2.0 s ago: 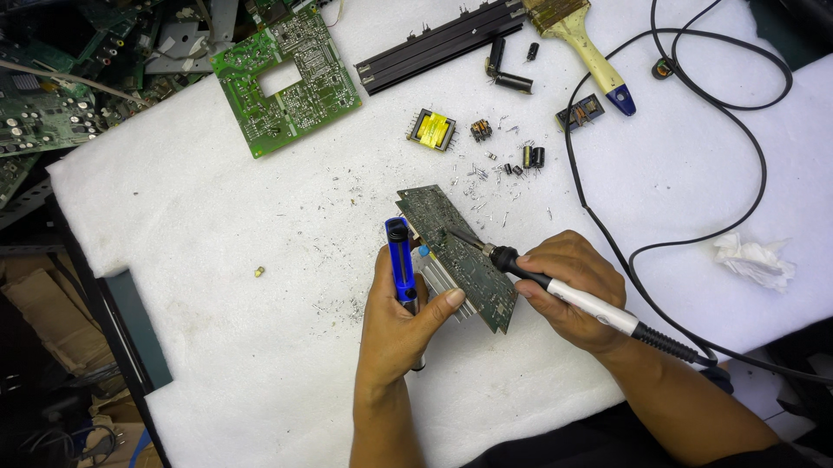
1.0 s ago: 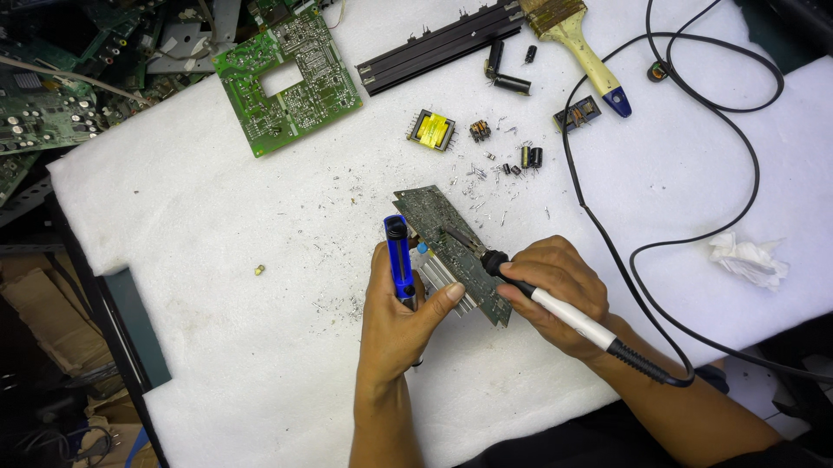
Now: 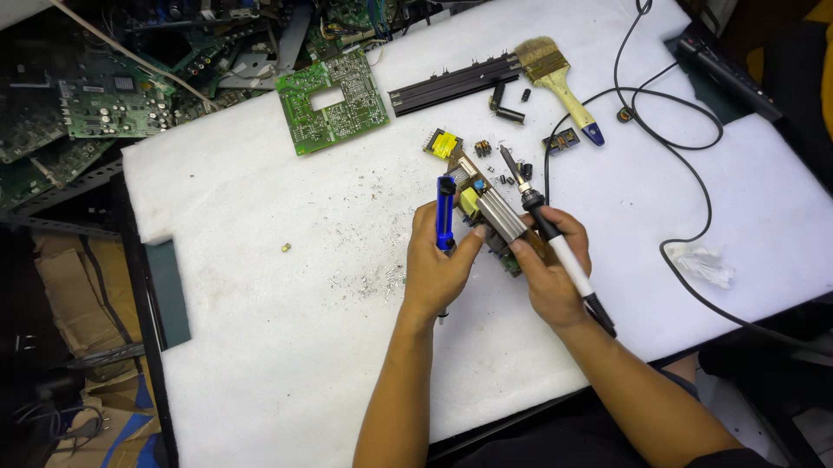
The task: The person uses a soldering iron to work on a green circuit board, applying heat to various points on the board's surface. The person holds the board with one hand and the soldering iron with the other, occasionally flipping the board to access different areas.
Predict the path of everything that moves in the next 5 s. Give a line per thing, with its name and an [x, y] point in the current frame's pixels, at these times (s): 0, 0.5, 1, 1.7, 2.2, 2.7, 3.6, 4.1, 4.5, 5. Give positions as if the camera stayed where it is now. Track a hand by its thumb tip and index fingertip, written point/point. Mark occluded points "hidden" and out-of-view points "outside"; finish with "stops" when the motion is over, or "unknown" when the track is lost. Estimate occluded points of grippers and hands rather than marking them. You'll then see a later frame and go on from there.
green circuit board with silver heatsink: [484, 208] [466, 236] [469, 239] [469, 234] [477, 234] [462, 238] [410, 251] [414, 256] [422, 253] [430, 252]
black and white soldering iron: [554, 239] [547, 215] [547, 216] [564, 211] [576, 234] [561, 241] [530, 247] [537, 255] [537, 249] [524, 270]
blue and silver desoldering pump: [444, 244] [399, 251] [407, 249] [426, 305] [450, 313] [445, 310] [401, 324] [412, 336] [415, 331] [425, 330]
left hand: [481, 228]/[458, 198] [464, 247]/[391, 214] [462, 243]/[401, 213] [458, 277]/[438, 258] [453, 261]/[461, 255] [413, 254]/[448, 250] [405, 279]/[399, 294] [424, 291]/[415, 291] [411, 294]/[414, 289] [426, 285]/[424, 284]
right hand: [514, 242]/[545, 211] [507, 229]/[524, 188] [509, 236]/[519, 195] [533, 223]/[549, 193] [537, 240]/[560, 216] [524, 255]/[541, 230] [513, 250]/[504, 233] [516, 257]/[507, 243] [520, 249]/[508, 241] [504, 270]/[499, 252]

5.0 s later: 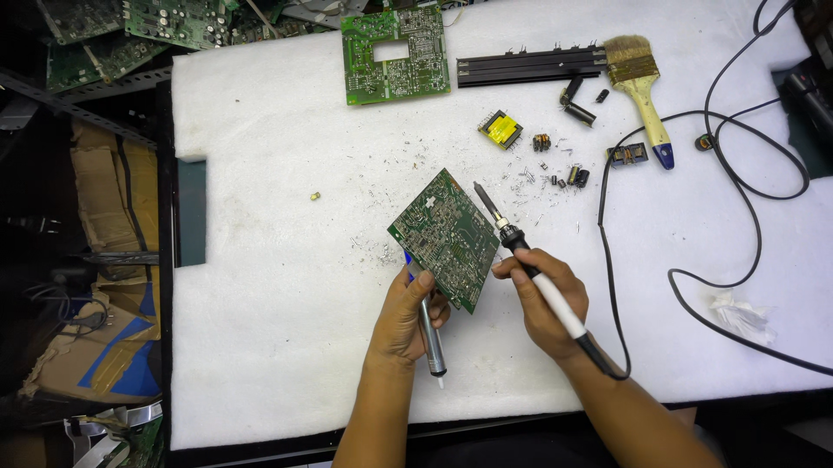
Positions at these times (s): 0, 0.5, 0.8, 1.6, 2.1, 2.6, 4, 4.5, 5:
green circuit board with silver heatsink: [445, 239] [455, 239] [456, 241] [459, 251] [458, 254] [465, 254] [472, 259] stops
black and white soldering iron: [538, 277] [528, 303] [534, 300] [590, 281] [589, 282] [591, 281] [597, 281] [598, 289] [598, 291]
blue and silver desoldering pump: [424, 316] [438, 312] [444, 313] [448, 325] [449, 339] [452, 328] [457, 331] stops
left hand: [434, 272]/[432, 271] [471, 274]/[450, 272] [479, 275]/[453, 268] [486, 296]/[455, 281] [485, 307]/[460, 296] [493, 309]/[461, 289] [515, 318]/[474, 269] stops
right hand: [517, 272]/[515, 253] [485, 305]/[504, 276] [492, 303]/[511, 276] [583, 274]/[562, 261] [580, 272]/[560, 264] [582, 272]/[561, 266] [589, 273]/[566, 269] [588, 279]/[567, 274] [587, 281]/[566, 275]

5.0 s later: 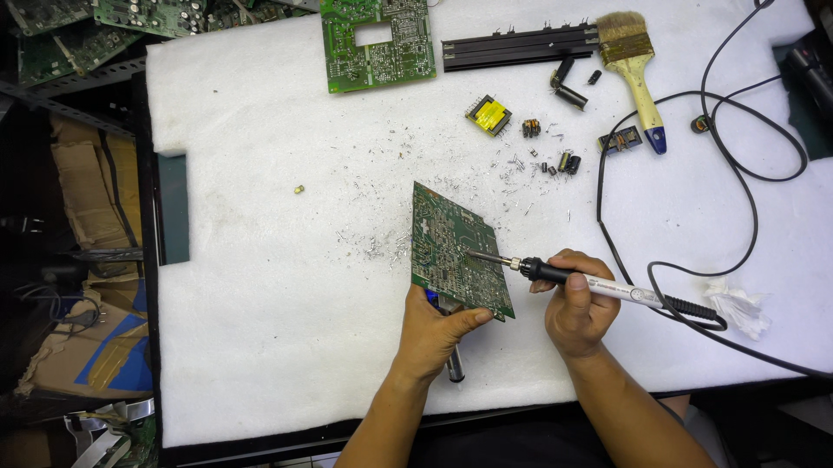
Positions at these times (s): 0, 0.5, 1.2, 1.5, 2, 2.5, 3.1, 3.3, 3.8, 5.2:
black and white soldering iron: [587, 282] [578, 289] [571, 304] [574, 301] [582, 291] [585, 291] [588, 287] [590, 287] [593, 282] [587, 235]
left hand: [502, 314]/[462, 263] [501, 307]/[457, 261] [500, 309]/[452, 253] [499, 306]/[452, 254] [498, 306]/[463, 286] [504, 305]/[466, 283] [504, 309]/[466, 282] [504, 311]/[469, 281] [501, 313]/[470, 286] [501, 326]/[464, 273]
right hand: [575, 272]/[555, 266] [560, 277]/[545, 271] [554, 286]/[544, 284] [555, 284]/[543, 280] [568, 277]/[551, 274] [571, 280]/[554, 277] [576, 274]/[557, 273] [576, 272]/[555, 273] [583, 269]/[559, 270] [576, 224]/[548, 235]

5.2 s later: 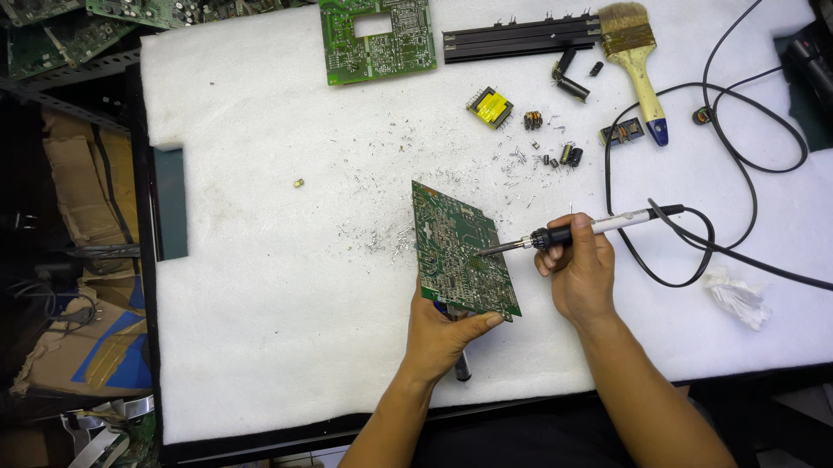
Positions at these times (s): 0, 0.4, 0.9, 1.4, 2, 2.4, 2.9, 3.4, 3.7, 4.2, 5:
black and white soldering iron: [590, 227] [585, 234] [588, 236] [608, 251] [622, 266] [588, 272] [580, 278] [581, 280] [583, 281] [583, 287] [574, 303]
blue and silver desoldering pump: [449, 330] [446, 332] [448, 330] [457, 329] [450, 303] [444, 301] [447, 301] [451, 301] [453, 300] [457, 301] [460, 300]
left hand: [504, 318]/[467, 266] [505, 309]/[474, 284] [510, 308]/[479, 287] [521, 321]/[471, 262] [522, 316]/[461, 259] [509, 309]/[446, 254] [516, 311]/[449, 255] [521, 311]/[451, 254] [522, 311]/[453, 255] [527, 311]/[454, 253] [530, 313]/[457, 257]
right hand: [578, 216]/[550, 227] [572, 221]/[547, 231] [573, 226]/[551, 234] [595, 236]/[569, 243] [610, 248]/[586, 253] [572, 259]/[553, 258] [562, 264]/[545, 262] [565, 265]/[547, 263] [566, 267]/[548, 264] [566, 270]/[549, 267] [548, 280]/[539, 279]

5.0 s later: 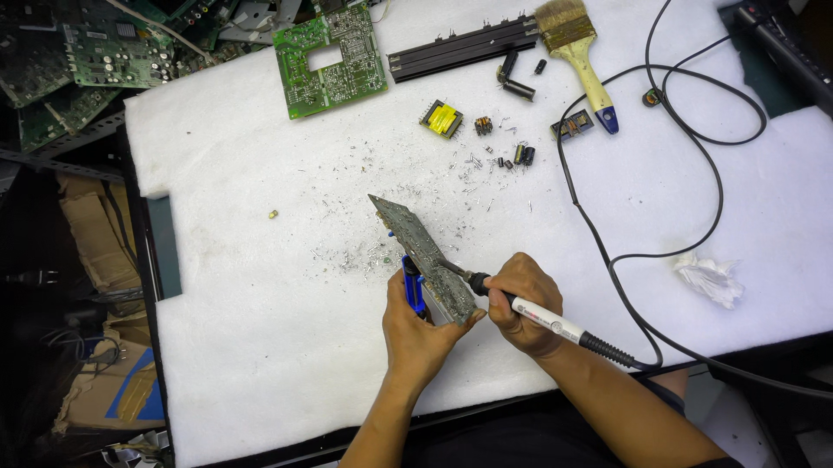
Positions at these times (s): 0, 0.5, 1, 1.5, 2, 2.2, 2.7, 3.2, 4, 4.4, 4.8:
black and white soldering iron: [519, 304] [520, 301] [521, 303] [523, 306] [524, 306] [522, 307] [507, 312] [491, 321] [495, 320] [510, 302] [505, 300]
blue and silver desoldering pump: [419, 311] [418, 311] [417, 312] [418, 310] [419, 310] [418, 309] [420, 308] [407, 322] [316, 315] stops
left hand: [485, 317]/[415, 269] [485, 315]/[413, 268] [482, 316]/[414, 268] [484, 319]/[414, 268] [483, 317]/[415, 269] [483, 317]/[415, 269] [487, 311]/[417, 265] [459, 330]/[398, 276] [408, 306]/[406, 277] [457, 335]/[418, 263] [475, 326]/[418, 264]
right hand: [493, 284]/[485, 284] [495, 282]/[485, 284] [499, 286]/[485, 288] [498, 289]/[487, 287] [499, 291]/[489, 287] [499, 293]/[487, 288] [465, 318]/[478, 286] [442, 323]/[465, 298] [442, 329]/[467, 294] [458, 314]/[485, 278] [455, 322]/[479, 277]

